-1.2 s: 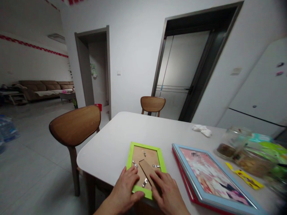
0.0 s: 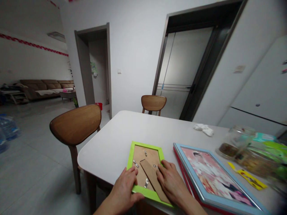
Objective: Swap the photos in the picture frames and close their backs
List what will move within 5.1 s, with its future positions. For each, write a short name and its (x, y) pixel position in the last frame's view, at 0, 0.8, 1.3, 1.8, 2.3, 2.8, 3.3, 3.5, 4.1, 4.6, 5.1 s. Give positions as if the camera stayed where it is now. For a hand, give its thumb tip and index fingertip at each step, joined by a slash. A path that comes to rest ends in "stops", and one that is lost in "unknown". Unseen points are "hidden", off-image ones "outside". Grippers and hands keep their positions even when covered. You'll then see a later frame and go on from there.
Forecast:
green picture frame: (147, 171) (146, 169) (146, 171) (145, 170) (146, 171) (148, 177) (222, 164) (236, 174) (217, 174) (153, 135) (152, 134)
light blue picture frame: (212, 176) (212, 176) (212, 176) (212, 176) (212, 176) (212, 176) (212, 176) (212, 176) (204, 193) (150, 148) (150, 135)
red picture frame: (184, 176) (184, 176) (184, 176) (184, 176) (184, 176) (184, 176) (184, 176) (184, 176) (217, 206) (153, 152) (152, 150)
photo of a girl in a dress with cream paper insert: hidden hidden hidden hidden hidden hidden (207, 158) (226, 169) (213, 171) (152, 134) (151, 133)
left hand: (141, 199)/(140, 179) (143, 200)/(140, 182) (144, 201)/(139, 182) (142, 202)/(140, 179) (138, 201)/(139, 177) (146, 204)/(150, 186) (198, 174)/(177, 152) (214, 190)/(201, 173) (192, 199)/(188, 167) (140, 151)/(141, 139) (137, 134)/(134, 127)
right hand: (158, 169)/(157, 170) (138, 170)/(135, 168) (147, 150)/(146, 149) (143, 148)/(143, 151) (144, 147)/(145, 148) (162, 150)/(159, 149) (200, 162)/(191, 150) (237, 170)/(228, 160) (238, 186)/(226, 178) (163, 142)/(158, 139) (167, 135)/(173, 125)

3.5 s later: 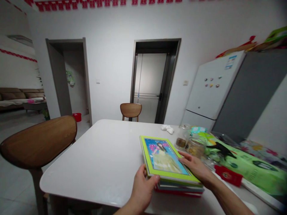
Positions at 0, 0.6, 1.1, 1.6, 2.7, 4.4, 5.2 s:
green picture frame: (165, 158) (161, 161) (121, 139) (113, 138) (113, 138) (116, 182) (120, 178)
light blue picture frame: (180, 186) (164, 181) (123, 153) (119, 139) stops
red picture frame: (179, 193) (162, 184) (120, 154) (111, 151) stops
photo of a girl in a dress with cream paper insert: (164, 156) (161, 160) (122, 139) (116, 138) stops
left hand: (159, 175)/(154, 164) (152, 189)/(149, 163) (113, 158)/(115, 146) (109, 141)/(106, 136) (106, 133)/(114, 151) (127, 212)/(132, 207) (108, 184)/(109, 167)
right hand: (178, 157)/(176, 151) (181, 169)/(176, 165) (134, 146)/(131, 143) (133, 138)/(139, 129) (125, 134)/(122, 150) (132, 179)/(132, 167) (132, 170)/(129, 168)

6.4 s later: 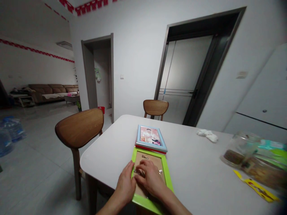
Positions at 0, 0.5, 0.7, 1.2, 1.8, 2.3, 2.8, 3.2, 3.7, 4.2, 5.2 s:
green picture frame: (150, 178) (150, 177) (150, 177) (150, 177) (151, 188) (146, 181) (150, 180) (158, 182) (169, 184) (168, 183) (160, 183)
brown backing board with stand: (150, 174) (149, 174) (148, 174) (152, 176) (154, 180) (117, 157) (111, 164) (108, 164) stops
photo of a girl in a dress with cream paper insert: (148, 180) (148, 180) (148, 180) (148, 180) (148, 180) (148, 180) (148, 180) (159, 183) (148, 179) (148, 177) (133, 152)
left hand: (132, 179)/(134, 163) (131, 180)/(133, 163) (132, 180)/(134, 163) (132, 180)/(134, 164) (139, 171)/(139, 165) (112, 150)/(111, 152) (108, 155)/(108, 148) (150, 206)/(148, 180) outside/(161, 179) (161, 214)/(165, 182) (123, 154)/(120, 143)
right hand: (139, 172)/(138, 168) (145, 179)/(140, 175) (154, 197)/(146, 189) (152, 185)/(148, 175) (157, 180)/(151, 170) (159, 180)/(155, 170) (168, 178)/(166, 169) (175, 175)/(175, 162) (168, 171)/(169, 157) (167, 173)/(168, 159) (176, 174)/(175, 165)

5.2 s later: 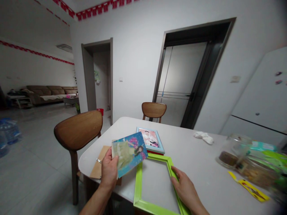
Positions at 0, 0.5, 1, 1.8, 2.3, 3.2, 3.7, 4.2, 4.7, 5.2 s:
photo of a girl in a dress with cream paper insert: (129, 153) (141, 165) (141, 165) (142, 164) (153, 168) (147, 180) (148, 180) (166, 179) (164, 176) (158, 180)
left hand: (120, 155)/(118, 144) (127, 161)/(128, 149) (127, 160)/(126, 147) (130, 165)/(130, 150) (141, 179)/(142, 160) (140, 172)/(141, 169) (144, 178)/(146, 175) (149, 181)/(154, 178) (143, 184)/(146, 176) (145, 201)/(147, 181)
right hand: (172, 175)/(171, 166) (159, 169)/(157, 173) (160, 170)/(156, 172) (161, 168)/(158, 165) (168, 168)/(165, 165) (162, 164)/(159, 157) (157, 168)/(153, 162) (156, 166)/(144, 162) (169, 166)/(167, 163) (160, 168)/(161, 166)

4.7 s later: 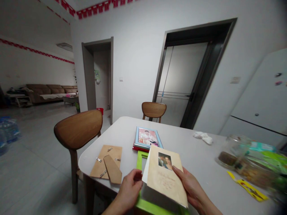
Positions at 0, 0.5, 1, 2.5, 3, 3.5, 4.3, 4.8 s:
green picture frame: (155, 185) (156, 185) (156, 186) (155, 184) (157, 184) (157, 184) (155, 183) (151, 180)
brown backing board with stand: (108, 163) (108, 163) (108, 163) (108, 163) (108, 162) (124, 169) (156, 179) (152, 177)
photo of a girl in a dress with cream paper insert: (165, 176) (159, 179) (158, 176) (154, 181) (156, 182) (156, 182) hidden hidden
left hand: (144, 183)/(147, 175) (146, 200)/(148, 180) (147, 206)/(149, 180) (150, 210)/(150, 193) (97, 184)/(101, 167) (117, 184)/(118, 170) (149, 204)/(151, 190) outside/(146, 203)
right hand: (170, 166)/(167, 162) (161, 167)/(161, 165) (160, 165)/(158, 163) (154, 174)/(154, 168) (115, 177)/(118, 167) (137, 187)/(133, 177) (169, 205)/(164, 193) (157, 205)/(150, 196)

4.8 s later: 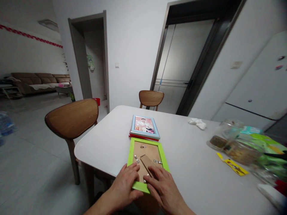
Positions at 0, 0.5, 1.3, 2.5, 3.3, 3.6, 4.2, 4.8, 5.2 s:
green picture frame: (146, 164) (147, 164) (146, 165) (146, 165) (146, 166) (146, 166) (149, 169) (168, 155) (197, 163)
brown backing board with stand: (146, 162) (147, 163) (146, 164) (146, 161) (144, 166) (144, 167) (149, 168) hidden hidden
photo of a girl in a dress with cream paper insert: hidden hidden hidden hidden hidden hidden hidden (169, 153) (197, 162)
left hand: (142, 197)/(141, 183) (141, 196)/(141, 182) (142, 195)/(140, 182) (141, 195)/(139, 183) (142, 197)/(140, 183) (141, 196)/(141, 182) (144, 197)/(151, 182) (166, 162)/(153, 149) (184, 181)/(181, 161)
right hand: (151, 184)/(144, 178) (154, 184)/(148, 170) (152, 164)/(148, 161) (139, 161)/(133, 160) (144, 147)/(142, 148) (143, 143)/(145, 144) (168, 151)/(165, 153) (181, 160)/(175, 152) (211, 161)/(208, 157)

